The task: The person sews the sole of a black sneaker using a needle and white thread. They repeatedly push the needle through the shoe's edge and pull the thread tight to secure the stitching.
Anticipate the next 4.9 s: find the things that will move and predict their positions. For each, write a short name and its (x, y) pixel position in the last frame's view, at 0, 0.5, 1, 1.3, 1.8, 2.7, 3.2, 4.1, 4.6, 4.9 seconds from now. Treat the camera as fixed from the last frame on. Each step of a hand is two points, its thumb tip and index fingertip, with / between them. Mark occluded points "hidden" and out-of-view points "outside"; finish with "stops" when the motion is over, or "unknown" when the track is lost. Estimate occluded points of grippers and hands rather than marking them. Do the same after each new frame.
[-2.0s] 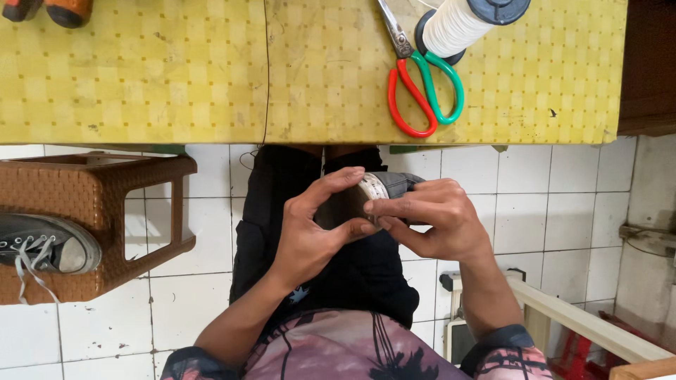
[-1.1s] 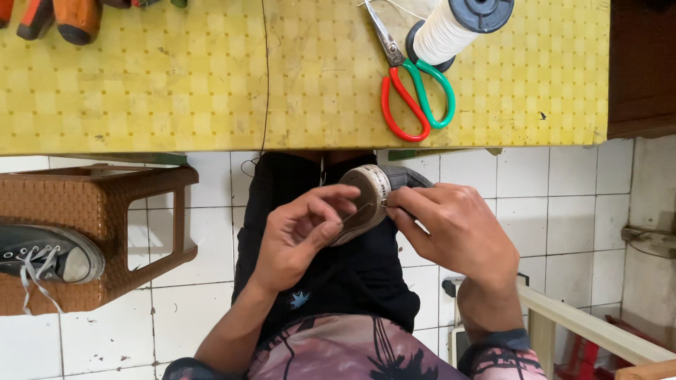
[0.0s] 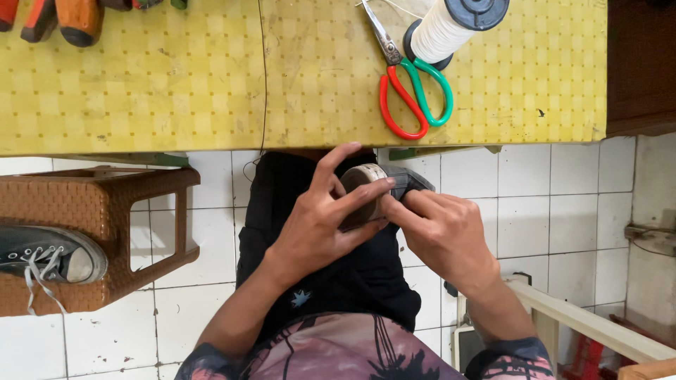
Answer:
black sneaker with white-edged brown sole: (368, 190) (366, 182) (370, 179) (379, 179) (378, 183) (373, 183) (358, 203) (363, 201) (371, 196) (366, 190)
stitching awl needle with dark handle: hidden (420, 207) (400, 224) (402, 221) hidden hidden hidden hidden hidden hidden
white stitching thread: hidden (384, 194) (389, 197) (390, 191) (391, 193) (383, 189) (367, 236) (377, 226) (372, 230) (387, 202)
left hand: (383, 215)/(392, 178) (377, 207)/(376, 170) (352, 193)/(368, 183) (356, 194)/(378, 186) (348, 195)/(373, 180) (347, 199)/(363, 191) (346, 243)/(350, 250) (337, 223)/(341, 230) (341, 215)/(342, 221) (316, 207)/(331, 211)
right hand: (411, 200)/(379, 201) (431, 204)/(421, 213) (411, 199)/(404, 211) (415, 194)/(405, 200) (407, 206)/(407, 175) (389, 191)/(385, 186) (384, 231)/(376, 241) (406, 232)/(400, 218) (341, 264)/(354, 231) (353, 213)/(382, 198)

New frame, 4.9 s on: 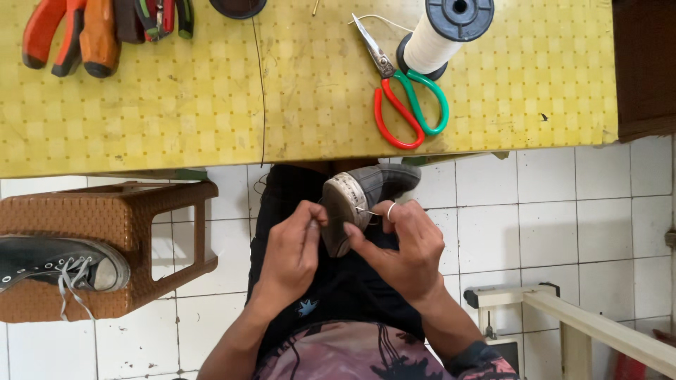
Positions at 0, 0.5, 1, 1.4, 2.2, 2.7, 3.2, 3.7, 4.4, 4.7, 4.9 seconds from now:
black sneaker with white-edged brown sole: (359, 201) (353, 201) (345, 194) (345, 193) (345, 193) (349, 195) (367, 202) (359, 258) (344, 215) (351, 207) (352, 203)
white stitching thread: (380, 212) (353, 223) (339, 217) (341, 221) (344, 218) (361, 205) (407, 196) (404, 212) (364, 179) (392, 161) (379, 168)
left hand: (313, 218)/(327, 221) (274, 244)/(272, 267) (326, 218)/(324, 210) (323, 213)/(325, 208) (325, 207)/(318, 222) (302, 197)/(310, 216) (378, 243)/(344, 182) (383, 286)/(334, 217) (348, 208)/(324, 174) (350, 201)/(327, 186) (350, 199)/(328, 189)
right hand: (347, 223)/(375, 208) (328, 228)/(365, 244) (325, 225)/(355, 242) (328, 222)/(358, 242) (325, 224)/(362, 239) (336, 214)/(377, 229) (376, 213)/(417, 216) (385, 244)/(410, 237) (350, 198)/(355, 199) (425, 179)/(418, 156) (451, 186)/(457, 187)

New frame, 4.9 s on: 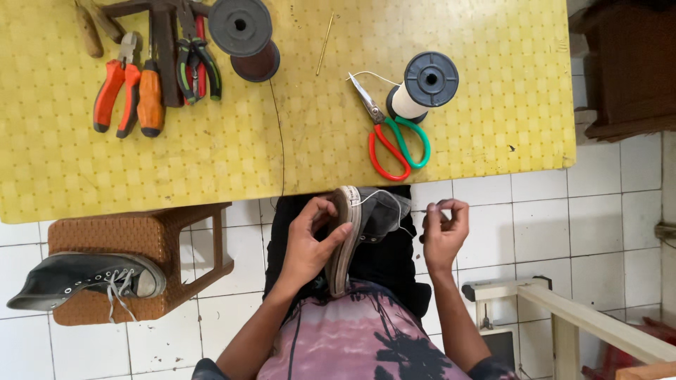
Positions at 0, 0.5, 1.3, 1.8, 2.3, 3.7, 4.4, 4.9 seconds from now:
black sneaker with white-edged brown sole: (353, 228) (351, 223) (352, 215) (351, 206) (350, 201) (343, 196) (341, 198) (340, 218)
stitching awl needle with dark handle: (425, 234) (429, 220) (382, 215) (382, 213) (379, 210) (373, 201) (373, 203) hidden
left hand: (351, 226)/(334, 217) (353, 223)/(340, 211) (356, 224)/(346, 209) (354, 221)/(347, 210) (353, 217)/(347, 209) (353, 211)/(349, 208) (355, 212)/(350, 206) (330, 210)/(330, 194)
right hand: (434, 208)/(439, 209) (427, 220)/(420, 194) (368, 213)/(358, 207) (368, 206)/(357, 204) (367, 204)/(356, 203) (355, 199)/(342, 196) (357, 204)/(348, 205) (362, 204)/(369, 212)

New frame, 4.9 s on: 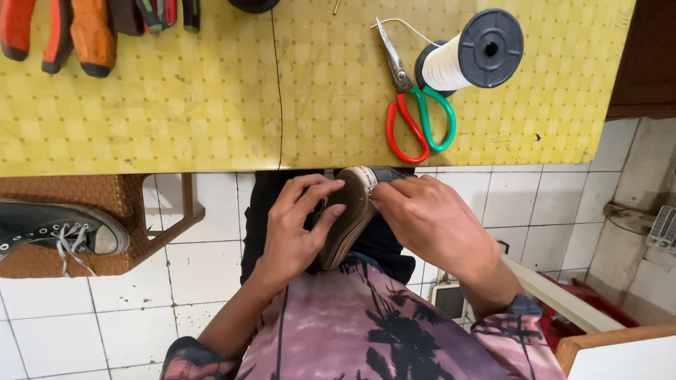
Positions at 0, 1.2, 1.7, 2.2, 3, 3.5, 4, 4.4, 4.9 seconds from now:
black sneaker with white-edged brown sole: (352, 211) (356, 214) (355, 216) (361, 215) (366, 219) (366, 219) (365, 220) (361, 221) (356, 219)
white stitching thread: hidden hidden hidden (395, 209) (389, 203) (381, 198) (391, 225) (392, 198) (373, 205)
left hand: (340, 200)/(342, 181) (354, 219)/(354, 202) (369, 215)/(379, 183) (373, 214)/(374, 179) (344, 213)/(371, 202) (342, 212)/(368, 199) (329, 207)/(356, 193) (327, 206)/(343, 192) (324, 210)/(340, 198)
right hand: (381, 198)/(388, 209) (390, 206)/(377, 207) (389, 205)/(375, 202) (429, 203)/(418, 201) (402, 215)/(394, 218) (386, 200)/(382, 197) (403, 249)/(402, 258) (446, 232)/(450, 211) (382, 210)/(381, 210)

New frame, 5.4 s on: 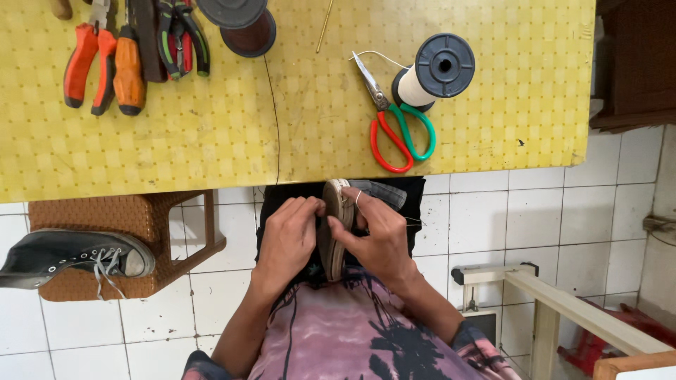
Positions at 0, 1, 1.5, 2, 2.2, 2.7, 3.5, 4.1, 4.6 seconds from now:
white stitching thread: (358, 196) (346, 210) (356, 208) (357, 207) (361, 209) (357, 170) stops
left hand: (312, 208)/(324, 214) (324, 212)/(331, 204) (333, 209)/(338, 210) (335, 209)/(337, 211) (337, 216)/(331, 206) (349, 223)/(334, 222) (350, 220)/(339, 217) (324, 225)/(332, 212) (340, 226)/(334, 215)
right hand: (330, 215)/(344, 184) (329, 221)/(346, 224) (336, 220)/(354, 220) (338, 220)/(352, 217) (341, 228)/(352, 218) (379, 237)/(365, 214) (362, 221)/(353, 216) stops

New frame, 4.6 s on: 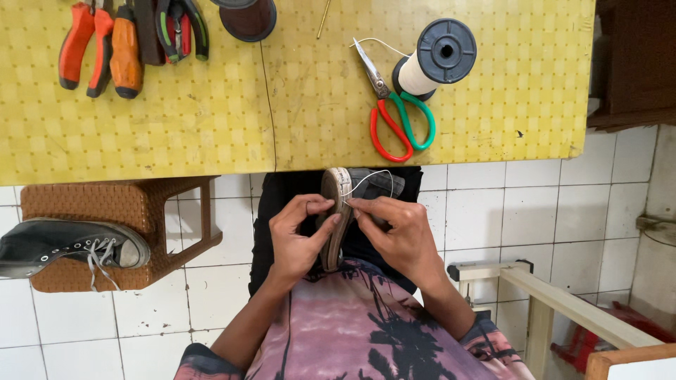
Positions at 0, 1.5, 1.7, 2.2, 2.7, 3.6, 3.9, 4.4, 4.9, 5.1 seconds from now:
black sneaker with white-edged brown sole: (341, 211) (358, 226) (344, 221) (334, 215) (333, 205) (334, 202) (335, 200) stops
stitching awl needle with dark handle: (375, 220) hidden hidden (369, 190) (373, 200) (374, 198) (375, 199) (372, 196) (375, 189) (375, 187)
left hand: (338, 213)/(333, 201) (338, 186)/(326, 168) (327, 188)/(316, 167) (334, 200)/(317, 171) (335, 208)/(324, 180) (334, 210)/(328, 181) (337, 209)/(335, 183) (340, 207)/(339, 185) (341, 201)/(332, 175) (346, 205)/(338, 182)
right hand: (358, 209)/(349, 203) (366, 164)/(373, 166) (351, 176)/(356, 179) (349, 180)/(340, 171) (352, 188)/(340, 181) (352, 188)/(341, 181) (358, 187)/(346, 186) (354, 187)/(350, 190) (357, 182)/(336, 177) (351, 184)/(338, 184)

